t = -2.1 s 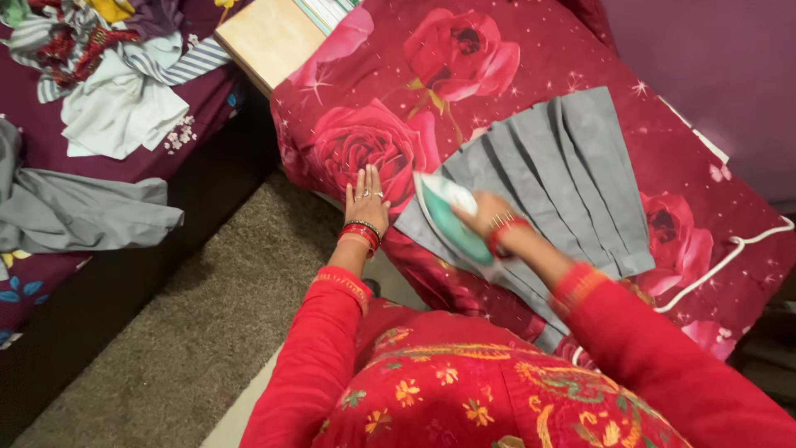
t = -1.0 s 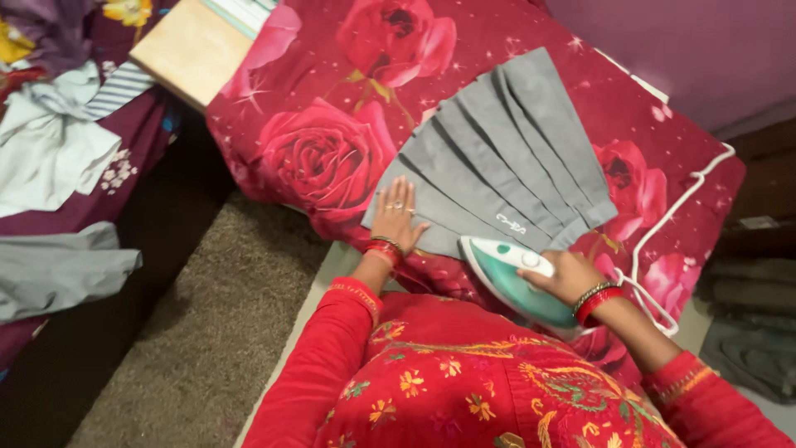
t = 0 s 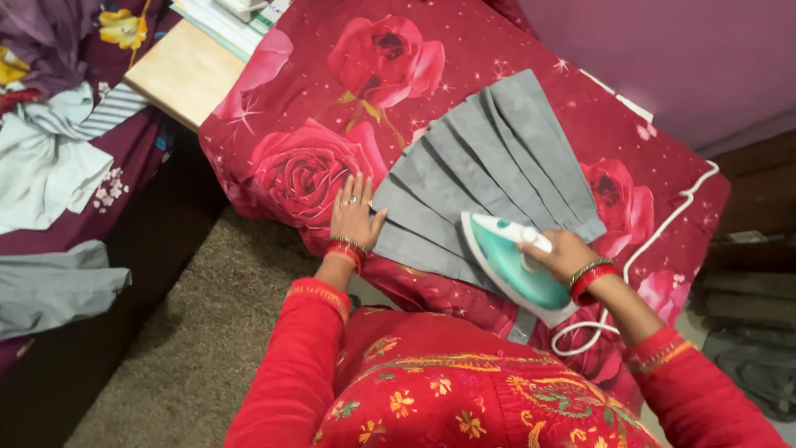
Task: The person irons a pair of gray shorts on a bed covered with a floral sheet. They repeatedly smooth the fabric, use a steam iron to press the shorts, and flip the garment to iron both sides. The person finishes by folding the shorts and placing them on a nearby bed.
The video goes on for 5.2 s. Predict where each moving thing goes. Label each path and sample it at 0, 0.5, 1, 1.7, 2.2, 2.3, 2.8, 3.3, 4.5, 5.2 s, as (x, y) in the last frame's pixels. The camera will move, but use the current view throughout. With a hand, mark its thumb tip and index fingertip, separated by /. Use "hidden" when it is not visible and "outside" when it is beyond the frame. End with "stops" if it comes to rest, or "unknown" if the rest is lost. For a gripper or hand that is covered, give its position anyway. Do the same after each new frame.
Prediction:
teal and white steam iron: (517, 264) (429, 182) (455, 213) (456, 234) (525, 210) (511, 195) (455, 142) (455, 146) (519, 232) (562, 178)
gray pleated garment: (483, 184) (483, 184) (483, 184) (483, 184) (483, 184) (483, 184) (483, 184) (483, 184) (483, 184) (503, 175)
left hand: (387, 210)/(367, 175) (372, 201)/(357, 161) (368, 196)/(345, 157) (369, 182)/(348, 153) (433, 203)/(427, 163) (434, 203)/(427, 163) (416, 193)/(410, 160) (414, 196)/(402, 157) (437, 138)/(440, 119) (470, 137)/(465, 136)
right hand: (520, 247)/(535, 255) (429, 172)/(447, 176) (450, 198)/(465, 199) (453, 218)/(467, 225) (530, 197)/(535, 205) (517, 183)/(523, 190) (448, 122)/(464, 122) (454, 128)/(467, 136) (517, 209)/(528, 215) (561, 166)/(572, 174)

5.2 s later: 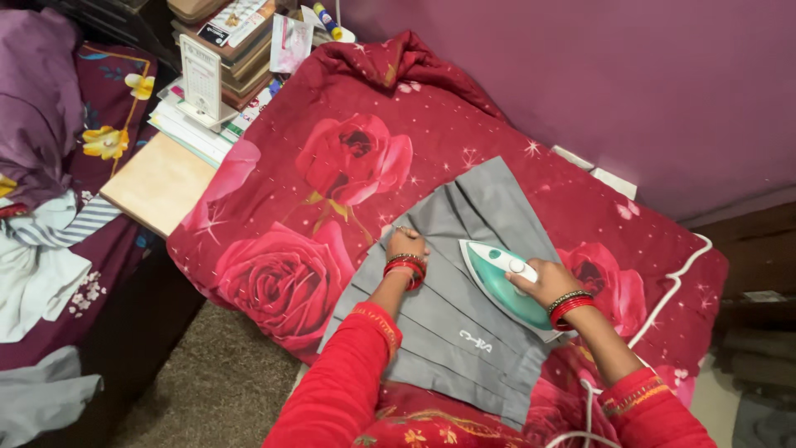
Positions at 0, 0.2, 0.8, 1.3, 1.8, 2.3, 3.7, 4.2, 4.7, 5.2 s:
teal and white steam iron: (510, 285) (469, 259) (436, 259) (435, 259) (527, 265) (462, 180) (514, 307) (559, 282) (498, 189) (600, 288)
gray pleated garment: (448, 286) (441, 281) (434, 268) (434, 268) (434, 268) (446, 228) (460, 284) (461, 274) stops
left hand: (420, 237)/(415, 237) (406, 206)/(400, 203) (350, 205)/(334, 180) (396, 212)/(396, 191) (446, 254)/(431, 212) (435, 173)/(424, 188) (437, 199)/(431, 188) (477, 299)/(468, 253) (474, 301)/(465, 255) (471, 303)/(463, 256)
right hand: (506, 275)/(522, 278) (470, 254)/(488, 254) (436, 255)/(456, 255) (432, 248)/(452, 248) (529, 254)/(546, 263) (460, 167)/(477, 170) (510, 291)/(528, 294) (561, 268)/(572, 277) (490, 171)/(507, 173) (605, 270)/(626, 273)

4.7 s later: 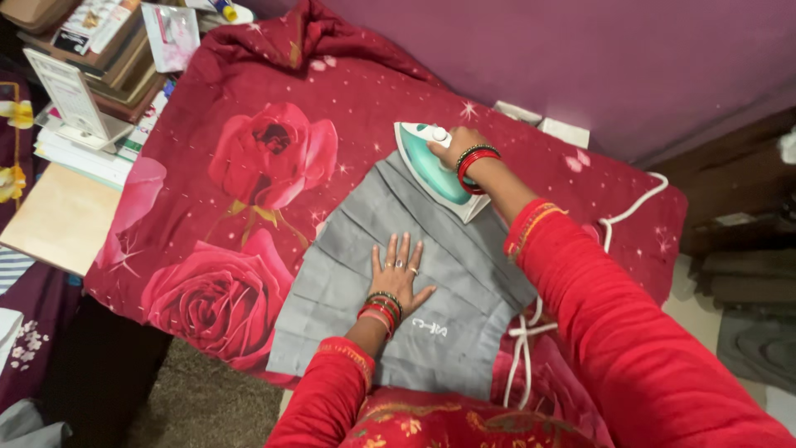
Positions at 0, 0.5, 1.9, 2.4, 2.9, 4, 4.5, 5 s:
teal and white steam iron: (438, 168) (562, 254) (628, 338) (628, 338) (628, 338) (482, 375) (277, 412) (142, 379)
gray pleated garment: (417, 268) (417, 268) (473, 201) (251, 27) (378, 221) (357, 258) (346, 257) (339, 261)
left hand: (434, 290)/(418, 243) (431, 292)/(416, 245) (361, 150)/(334, 120) outside (425, 337)/(430, 328) (242, 311)/(236, 312) (230, 296)/(234, 298) (159, 326)/(187, 328)
right hand: (430, 149)/(451, 146) (565, 233)/(588, 231) (590, 170)/(591, 149) outside (505, 249)/(500, 246) (519, 315)/(533, 307) (357, 359)/(377, 338) (223, 307)/(251, 286)

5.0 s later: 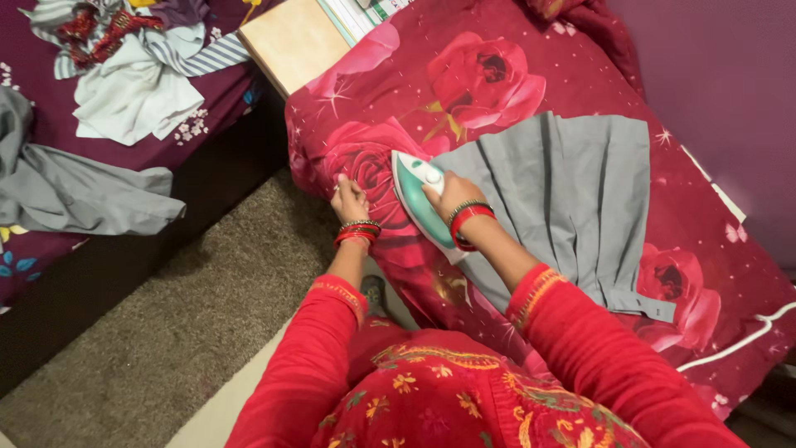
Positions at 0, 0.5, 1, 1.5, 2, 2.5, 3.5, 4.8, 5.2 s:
teal and white steam iron: (429, 202) (431, 211) (445, 266) (471, 287) (569, 287) (500, 184) (449, 154) (506, 263) (471, 175)
gray pleated garment: (547, 205) (547, 205) (547, 205) (547, 205) (552, 212) (568, 213) (557, 208) stops
left hand: (339, 177)/(354, 192) (354, 163)/(368, 181) (348, 165)/(362, 187) (392, 170)/(385, 179) (461, 207)/(462, 206) (415, 188)/(420, 185) (396, 171)/(392, 147) (398, 172)/(399, 163) (400, 164)/(400, 162)
right hand: (426, 192)/(448, 189) (432, 198)/(455, 196) (450, 259)/(473, 253) (471, 256)/(489, 254) (564, 286)/(582, 287) (492, 187)/(509, 189) (446, 158)/(468, 159) (510, 276)/(530, 276) (466, 170)/(486, 171)

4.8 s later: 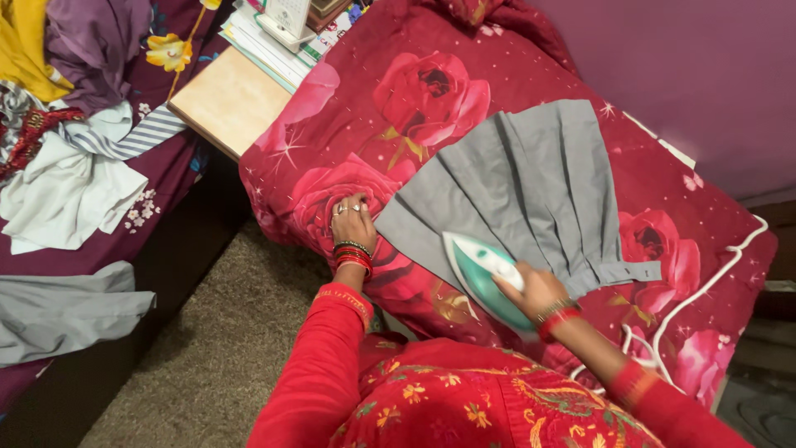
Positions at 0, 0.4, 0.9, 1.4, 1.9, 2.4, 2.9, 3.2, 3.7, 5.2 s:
teal and white steam iron: (491, 280) (430, 200) (526, 321) (533, 250) (466, 147) (503, 224) (478, 203) (487, 239) (480, 247) (601, 300)
gray pleated garment: (516, 199) (516, 199) (516, 199) (516, 199) (516, 199) (516, 199) (516, 199) (516, 199) (516, 199) (538, 205)
left hand: (364, 206)/(363, 196) (364, 198)/(363, 196) (461, 228)/(454, 189) (451, 197)/(443, 161) (413, 180)/(391, 149) (410, 188)/(392, 156) (408, 187)/(385, 155) (405, 189)/(387, 160) (381, 173)/(373, 158) (541, 131)/(552, 125)
right hand: (497, 279)/(514, 273) (429, 189)/(448, 183) (535, 304)/(545, 303) (537, 242)/(548, 242) (462, 125)/(476, 128) (507, 218)/(523, 218) (482, 191)/(489, 191) (489, 233)/(506, 233) (482, 237)/(496, 232) (611, 304)/(619, 305)

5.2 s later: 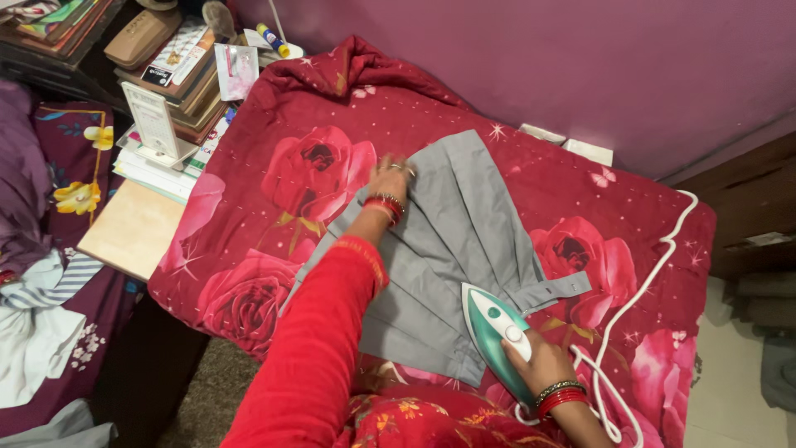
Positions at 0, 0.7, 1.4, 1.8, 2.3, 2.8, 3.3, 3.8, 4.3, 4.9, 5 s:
teal and white steam iron: (500, 339) (491, 333) (397, 242) (398, 273) (440, 285) (365, 206) (422, 280) (382, 223) (381, 267) (401, 334) (392, 325)
gray pleated garment: (429, 249) (408, 259) stops
left hand: (405, 180)/(415, 171) (395, 230)/(386, 193) (341, 267)/(309, 237) (345, 276)/(334, 241) (343, 279)/(341, 248) (336, 278)/(317, 244) (340, 283)/(338, 253) (336, 279)/(319, 244) (332, 282)/(307, 246) (308, 319)/(276, 291) (309, 322)/(272, 292)
right hand: (505, 343)/(522, 337) (496, 343)/(511, 334) (394, 230)/(415, 227) (396, 265)/(412, 254) (443, 267)/(459, 278) (354, 185)/(375, 185) (420, 270)/(440, 271) (372, 204)/(393, 204) (381, 256)/(402, 252) (397, 323)/(415, 312) (390, 319)/(407, 309)

